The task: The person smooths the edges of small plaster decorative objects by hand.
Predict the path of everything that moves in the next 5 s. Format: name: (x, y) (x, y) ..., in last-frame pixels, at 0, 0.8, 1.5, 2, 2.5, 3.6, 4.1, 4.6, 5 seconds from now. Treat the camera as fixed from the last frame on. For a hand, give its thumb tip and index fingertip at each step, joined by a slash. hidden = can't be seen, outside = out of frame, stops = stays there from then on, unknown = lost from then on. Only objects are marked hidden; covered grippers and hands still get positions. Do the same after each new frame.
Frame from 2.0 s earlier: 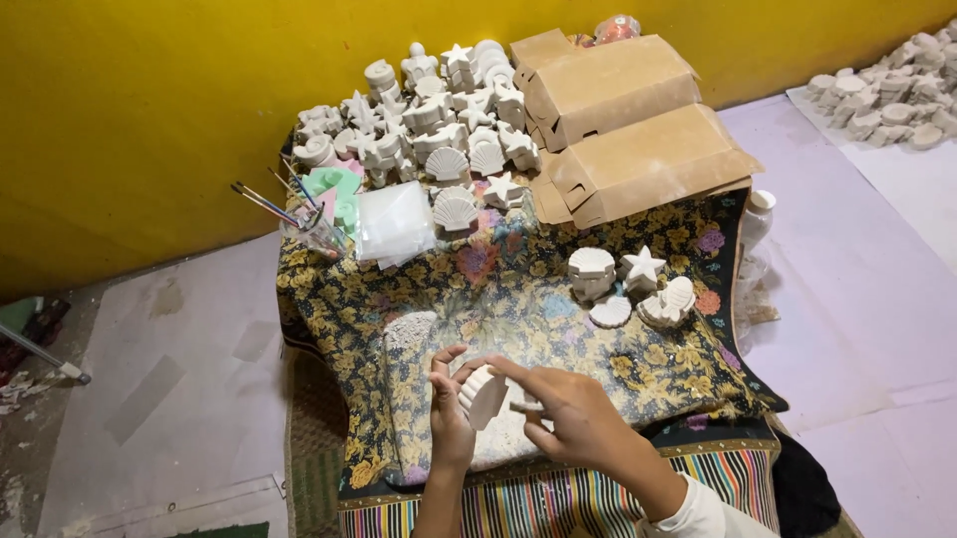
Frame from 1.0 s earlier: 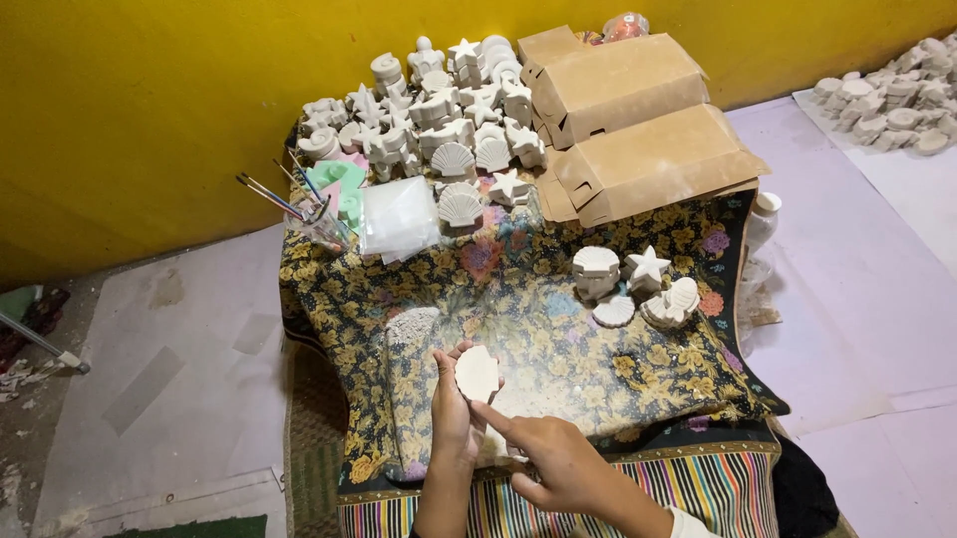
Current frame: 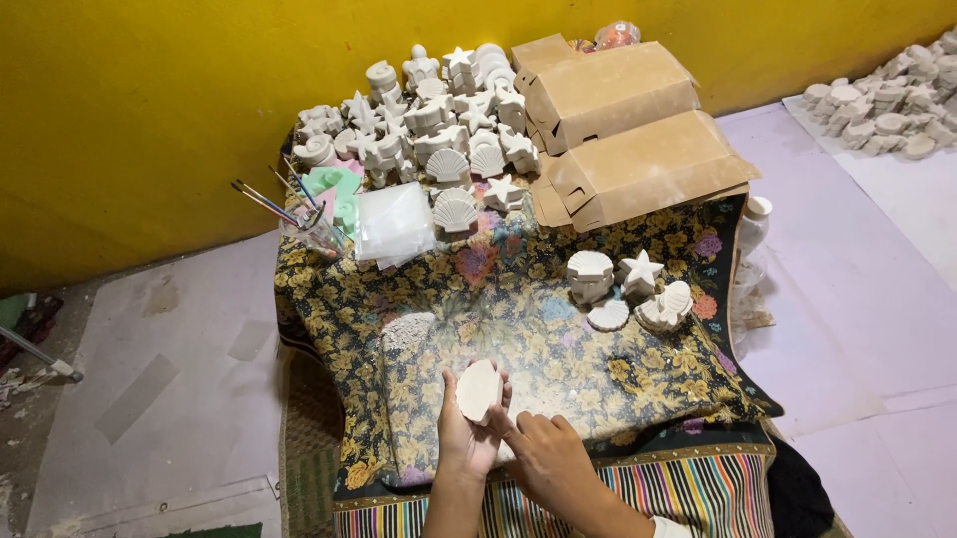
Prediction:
white plaster scallop shell: (478, 390) (470, 397) (479, 409) (485, 401) (480, 399) (498, 210) (501, 194) (510, 220) (513, 230)
white plaster starfish: (502, 191) (502, 191) (502, 191) (502, 191) (502, 191) (502, 191) (502, 191) (502, 191) (492, 208)
left hand: (443, 372)/(475, 359) (455, 373)/(484, 364) (449, 371)/(481, 363) (436, 372)/(463, 349) (452, 380)/(466, 365) (405, 418)/(417, 420) (432, 416)/(428, 410) (458, 412)/(460, 409) (459, 411)/(459, 408)
right hand: (514, 456)/(493, 395) (531, 460)/(494, 415) (536, 443)/(504, 382) (528, 455)/(490, 403) (530, 424)/(539, 423) (511, 214)/(517, 197) (512, 183)/(508, 185) (510, 202)/(505, 185) (511, 214)/(502, 209)

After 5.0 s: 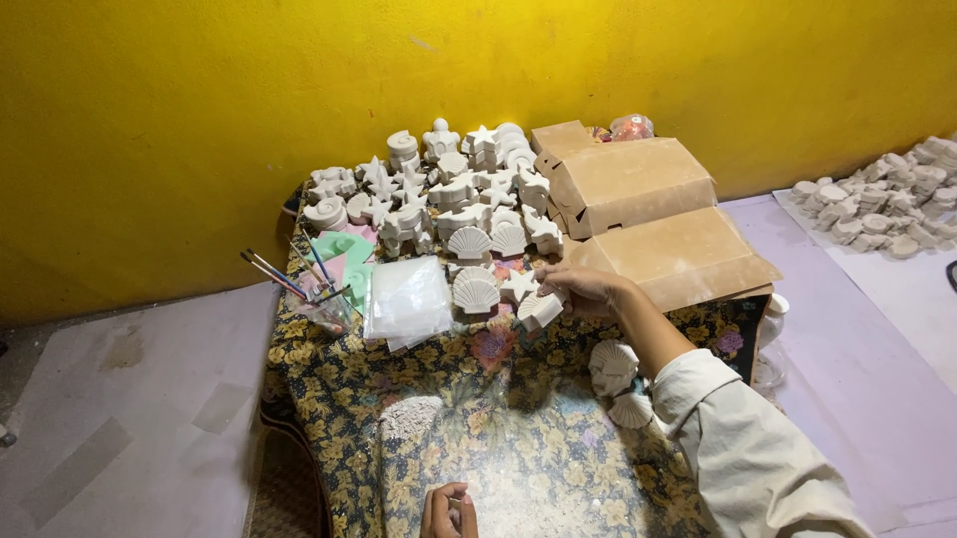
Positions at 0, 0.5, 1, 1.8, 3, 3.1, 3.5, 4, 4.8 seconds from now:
white plaster scallop shell: (540, 308) (556, 281) (544, 261) (536, 261) stops
right hand: (541, 292)/(529, 285) (561, 263)/(547, 254) (562, 251)/(556, 260) (556, 251)/(550, 264) (544, 265)/(546, 266) (543, 267)/(543, 269) (511, 299)/(551, 275) (517, 302)/(541, 273) (529, 292)/(557, 276)

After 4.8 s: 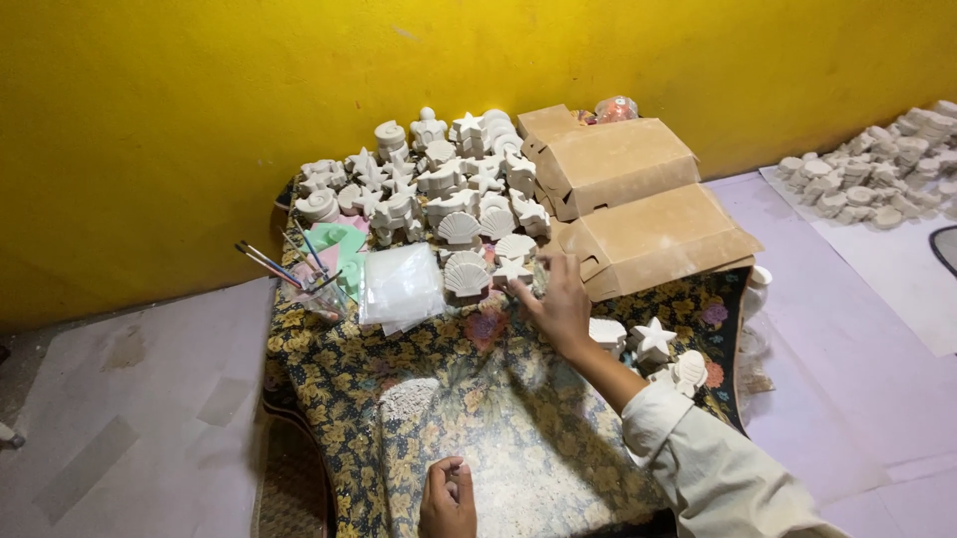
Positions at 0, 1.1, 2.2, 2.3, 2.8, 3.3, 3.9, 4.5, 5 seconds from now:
white plaster scallop shell: (614, 387) (614, 387) (614, 387) (626, 381) (631, 385) (552, 445) (520, 487) (509, 488) (500, 472)
small folded gray sandpaper: hidden hidden hidden hidden (741, 433) (641, 452) (526, 475) (508, 479) (503, 483)
left hand: (462, 471)/(457, 467) (468, 460)/(463, 435) (608, 406)/(603, 377) (628, 399)/(621, 373) (632, 394)/(629, 375) (531, 444)/(554, 415) (496, 470)/(530, 451) (479, 461)/(508, 451) (479, 457)/(504, 444)
right hand: (514, 275)/(542, 258) (651, 383)/(707, 358) (641, 377)/(696, 372) (641, 380)/(700, 370) (728, 429)/(714, 413) (639, 461)/(631, 460) (532, 491)/(530, 470) (509, 489)/(505, 478) (504, 495)/(498, 483)

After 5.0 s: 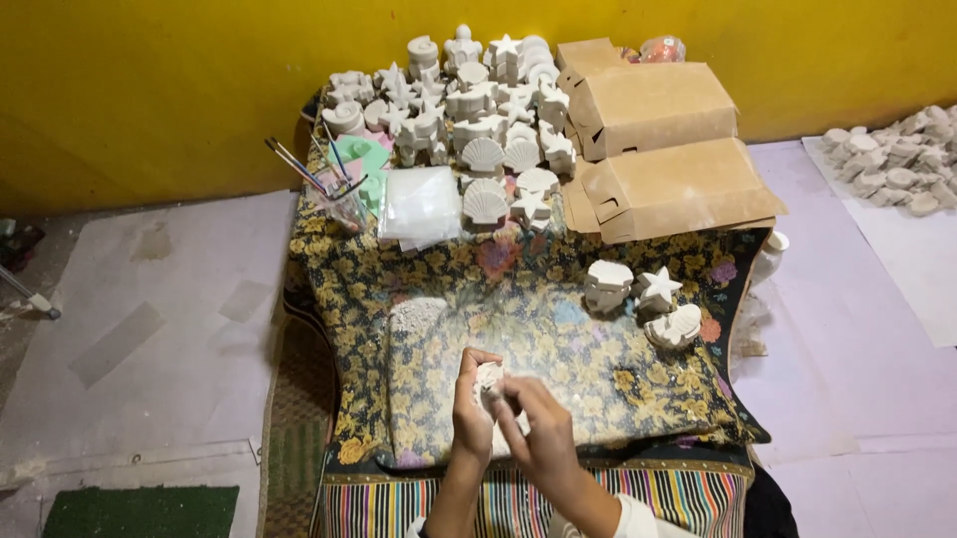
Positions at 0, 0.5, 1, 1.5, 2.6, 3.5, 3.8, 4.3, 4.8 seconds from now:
small folded gray sandpaper: (493, 392) (496, 374) (498, 366) (495, 376) (486, 391) (487, 394) (489, 390) (493, 370) (493, 392)
right hand: (494, 402)/(489, 391) (495, 384)/(489, 379) (501, 373)/(496, 361) (495, 384)/(491, 375) (493, 401)/(486, 386) (494, 406)/(488, 389) (491, 405)/(488, 392) (501, 384)/(495, 366) (501, 399)/(492, 386)

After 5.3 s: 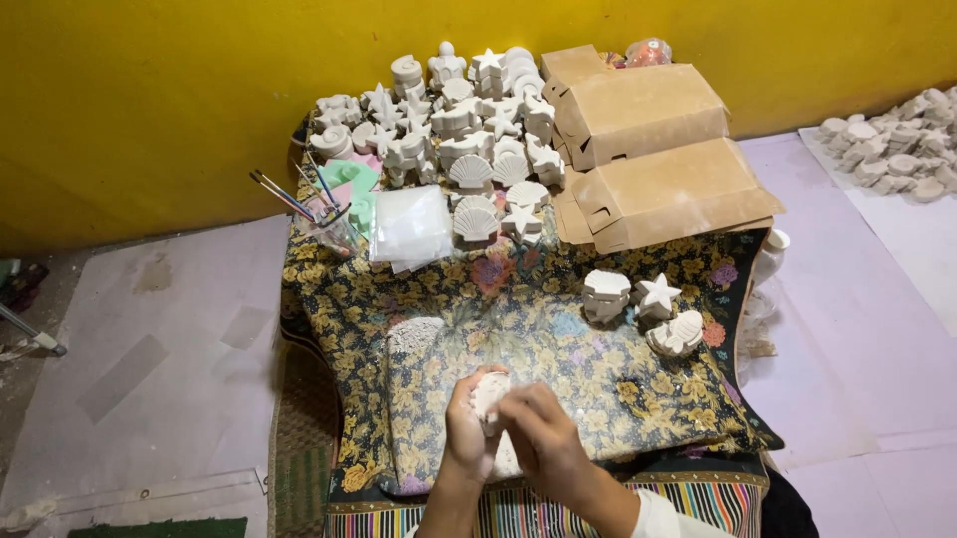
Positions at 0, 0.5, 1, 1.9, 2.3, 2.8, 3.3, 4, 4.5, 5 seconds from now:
small folded gray sandpaper: (492, 412) (487, 411) (492, 426) (488, 400) (503, 378) (503, 383) (506, 387) (484, 421) (492, 401) (499, 383)
left hand: (478, 377)/(507, 371) (475, 373)/(503, 366) (471, 377)/(502, 364) (467, 374)/(495, 361) (479, 390)/(496, 375) (480, 398)/(496, 384) (477, 400)/(495, 384) (477, 392)/(497, 382) (446, 378)/(500, 379) (443, 373)/(500, 378)
right hand: (503, 421)/(491, 411) (510, 417)/(487, 407) (506, 420)/(491, 423) (496, 414)/(490, 391) (503, 382)/(504, 368) (500, 385)/(499, 377) (509, 393)/(505, 380) (490, 427)/(486, 416) (490, 418)/(485, 408) (514, 397)/(504, 374)

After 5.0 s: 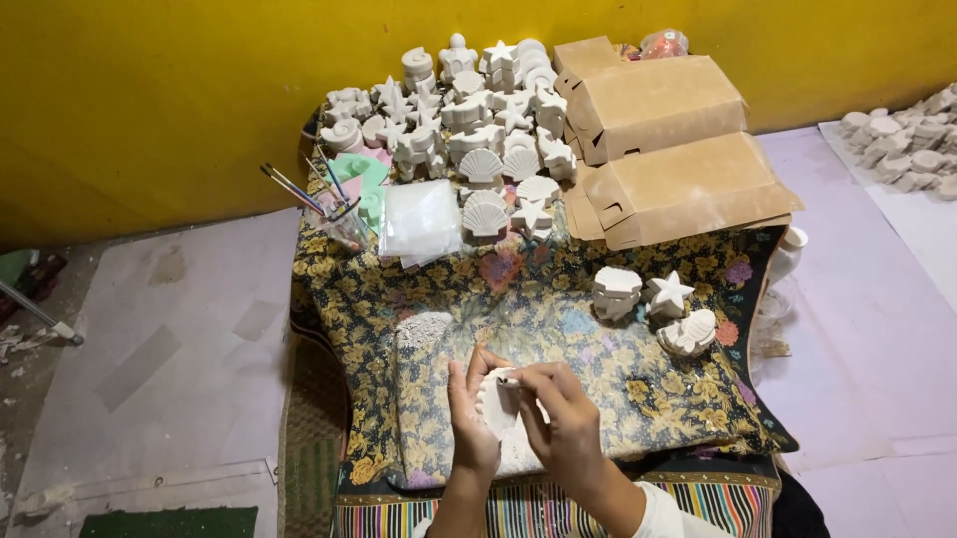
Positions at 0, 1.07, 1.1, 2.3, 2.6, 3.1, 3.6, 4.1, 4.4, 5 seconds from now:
small folded gray sandpaper: (507, 381) (563, 373) (560, 373) (554, 360) (530, 378) (506, 381) (503, 388) (503, 390) (510, 386) (534, 366)
left hand: (452, 370)/(508, 376) (462, 363)/(494, 361) (464, 364)/(494, 361) (466, 374)/(492, 358) (464, 383)/(491, 364) (482, 403)/(492, 387) (484, 403)/(494, 387) (483, 404)/(495, 387) (486, 408)/(499, 392) (483, 404)/(499, 382)
right hand: (522, 395)/(512, 372) (558, 387)/(550, 372) (558, 385)/(551, 366) (550, 371)/(547, 355) (529, 394)/(526, 377) (507, 395)/(505, 378) (504, 399)/(501, 388) (507, 400)/(506, 387) (513, 395)/(510, 381) (532, 379)/(528, 366)

